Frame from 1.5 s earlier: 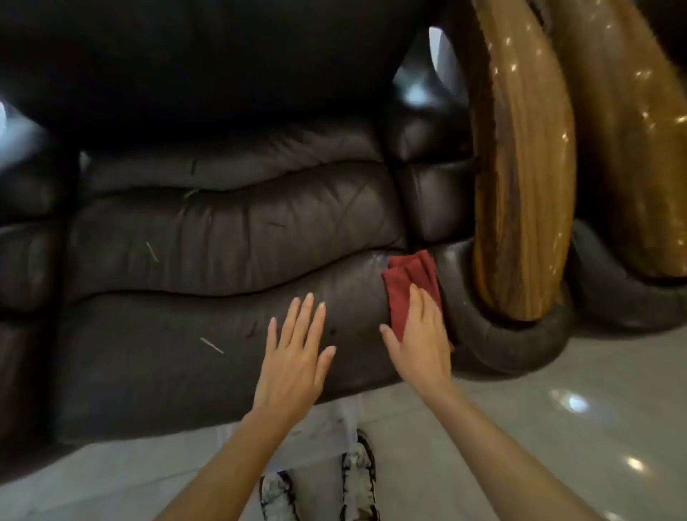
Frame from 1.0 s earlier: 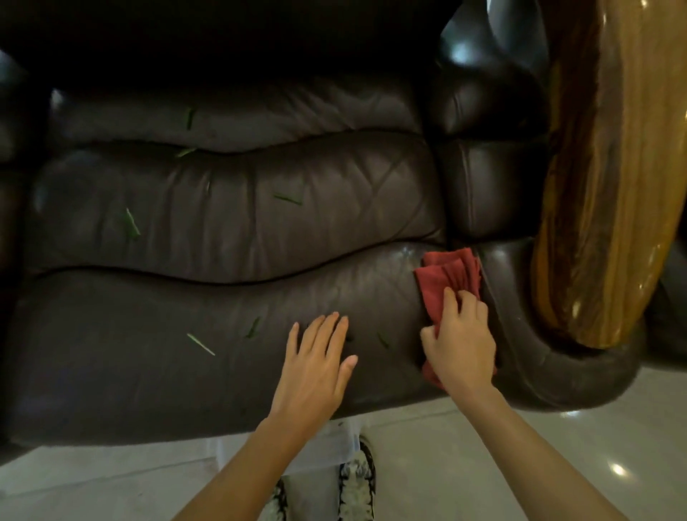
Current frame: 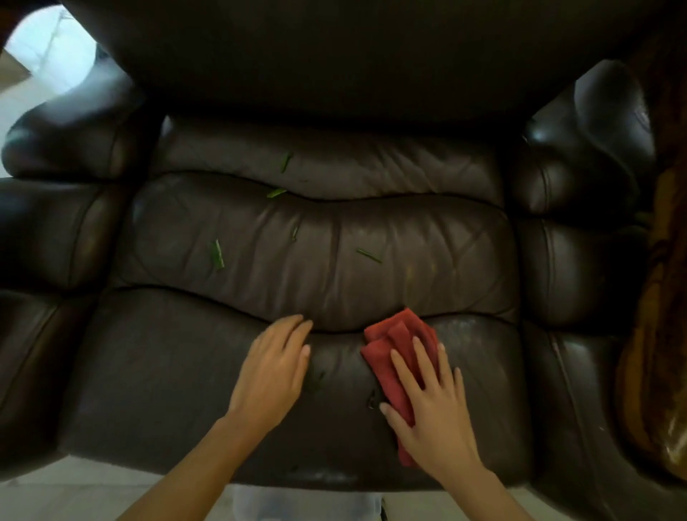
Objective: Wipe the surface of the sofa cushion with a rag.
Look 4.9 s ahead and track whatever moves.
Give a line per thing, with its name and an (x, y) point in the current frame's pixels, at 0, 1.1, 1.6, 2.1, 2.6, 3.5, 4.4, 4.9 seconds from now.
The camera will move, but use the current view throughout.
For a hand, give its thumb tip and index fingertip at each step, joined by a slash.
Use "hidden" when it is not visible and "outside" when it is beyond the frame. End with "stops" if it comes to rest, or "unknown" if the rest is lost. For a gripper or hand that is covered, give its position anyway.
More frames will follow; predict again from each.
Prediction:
red rag: (399, 354) (312, 148) (292, 150) (248, 230) (295, 163) (269, 166) (272, 237) (245, 186)
left hand: (308, 346)/(306, 330) (247, 327)/(247, 292) (252, 334)/(249, 293) (249, 328)/(248, 300) (275, 305)/(279, 266) (274, 306)/(279, 268) (227, 304)/(233, 293) (225, 307)/(212, 270)
right hand: (382, 404)/(394, 346) (315, 158)/(321, 127) (288, 172)/(272, 145) (258, 229)/(232, 214) (298, 184)/(291, 143) (236, 179)/(256, 168) (247, 243)/(279, 207) (253, 179)/(238, 154)

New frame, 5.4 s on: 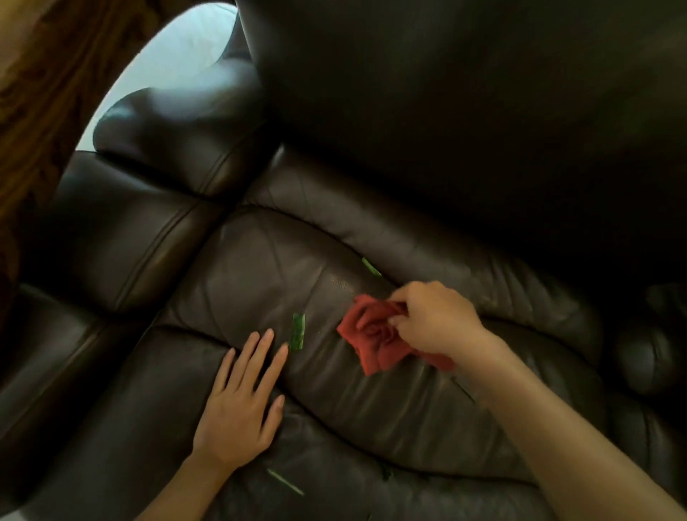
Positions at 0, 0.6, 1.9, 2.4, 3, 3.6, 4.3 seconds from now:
red rag: (378, 333) (392, 305) (318, 275) (293, 326) (387, 305) (355, 416) (323, 444)
left hand: (280, 395)/(282, 342) (280, 396)/(282, 342) (279, 393)/(280, 340) (276, 393)/(271, 353) (276, 391)/(274, 342) (260, 377)/(260, 351) (244, 379)/(246, 333)
right hand: (388, 314)/(382, 304) (395, 281)/(404, 269) (337, 284)/(336, 247) (301, 337)/(276, 311) (407, 316)/(410, 282) (383, 415)/(374, 391) (339, 428)/(322, 412)

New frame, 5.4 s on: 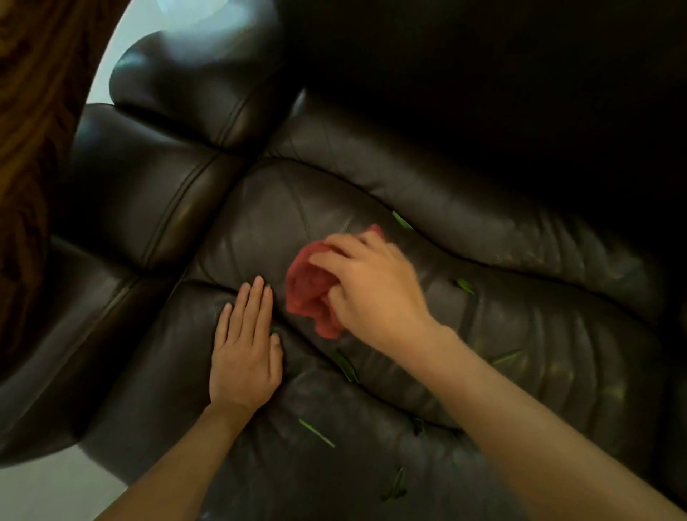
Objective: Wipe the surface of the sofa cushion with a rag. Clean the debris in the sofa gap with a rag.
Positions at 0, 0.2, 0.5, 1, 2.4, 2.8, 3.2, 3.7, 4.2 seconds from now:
red rag: (315, 285) (333, 400) (378, 328) (382, 256) (373, 223) (365, 287) (458, 269) (417, 234) (501, 302)
left hand: (274, 333)/(262, 289) (273, 332)/(263, 288) (274, 332)/(264, 287) (273, 333)/(262, 288) (275, 336)/(268, 294) (321, 329)/(318, 277) (421, 275)/(464, 225) (373, 231)/(411, 208) (462, 289)/(482, 258)
right hand: (332, 290)/(310, 259) (345, 388)/(327, 366) (384, 277)/(361, 267) (399, 210)/(392, 195) (396, 237)/(399, 203) (391, 296)/(390, 262) (450, 289)/(467, 242) (443, 253)/(425, 218) (541, 313)/(527, 275)

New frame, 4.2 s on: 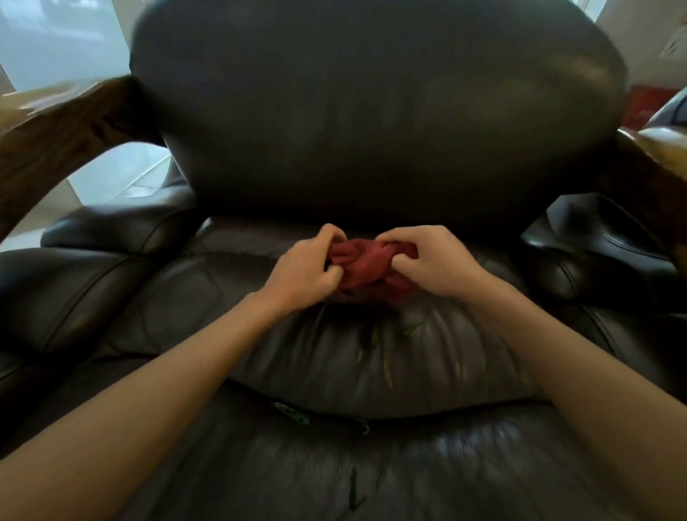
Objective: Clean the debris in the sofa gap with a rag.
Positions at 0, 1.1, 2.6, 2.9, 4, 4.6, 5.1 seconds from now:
red rag: (369, 266) (396, 314) (314, 306) (323, 290) (368, 367) (376, 377) (350, 458)
left hand: (338, 266)/(343, 242) (383, 308)/(378, 290) (300, 275)/(291, 298) (308, 274)/(312, 269) (350, 354)/(358, 328) (361, 373)/(372, 343) (329, 450)/(338, 418)
right hand: (393, 257)/(373, 238) (390, 313)/(389, 291) (320, 291)/(318, 301) (326, 284)/(318, 266) (381, 352)/(367, 326) (397, 394)/(389, 354) (377, 473)/(358, 438)

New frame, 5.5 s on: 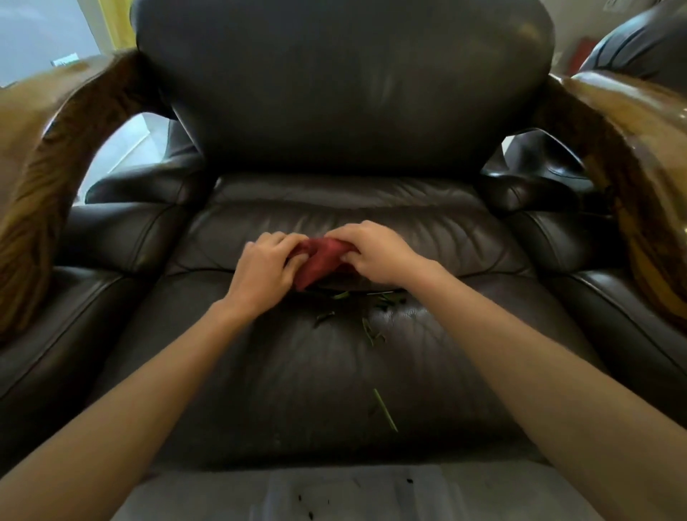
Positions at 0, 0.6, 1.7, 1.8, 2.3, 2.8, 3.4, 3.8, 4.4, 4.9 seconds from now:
red rag: (322, 259) (380, 292) (372, 294) (368, 280) (364, 332) (380, 396) (392, 459) (381, 411) (387, 433) (400, 455)
left hand: (302, 256)/(305, 241) (363, 284)/(367, 276) (355, 285)/(361, 283) (351, 271)/(358, 264) (345, 327)/(354, 314) (363, 399)/(369, 377) (370, 475)/(376, 443) (363, 409)/(367, 374) (369, 442)/(371, 414) (382, 449)/(386, 419)
right hand: (341, 256)/(321, 237) (400, 295)/(383, 282) (396, 287)/(375, 274) (392, 276)/(373, 262) (390, 328)/(370, 304) (409, 396)/(385, 367) (425, 479)/(397, 446) (424, 408)/(395, 375) (421, 440)/(396, 409) (442, 456)/(414, 420)

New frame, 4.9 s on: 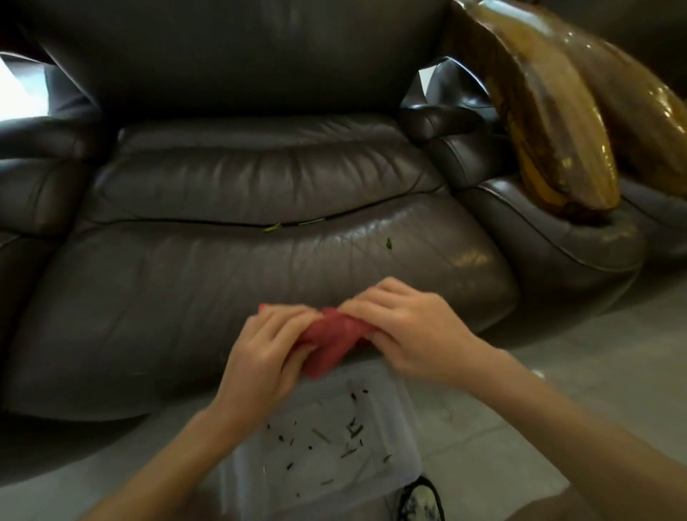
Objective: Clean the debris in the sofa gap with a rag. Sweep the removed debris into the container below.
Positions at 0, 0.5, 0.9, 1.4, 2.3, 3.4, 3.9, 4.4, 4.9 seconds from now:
red rag: (330, 337) (389, 218) (388, 259) (370, 363) (262, 208) (342, 185) (366, 189) stops
short bright green leaf piece: (273, 227) (273, 227) (273, 227) (273, 227) (273, 227) (273, 227) (284, 228) (311, 255) (311, 256)
left hand: (314, 336)/(317, 314) (381, 213)/(385, 195) (385, 260)/(381, 242) (364, 366)/(358, 348) (249, 212)/(245, 196) (261, 210)/(274, 208) (275, 228)/(277, 223) (305, 217)/(311, 210) (304, 218)/(310, 215)
right hand: (364, 330)/(339, 308) (410, 221)/(399, 200) (406, 267)/(396, 244) (387, 371)/(370, 346) (284, 205)/(262, 193) (370, 185)/(361, 169) (394, 194)/(393, 186) stops

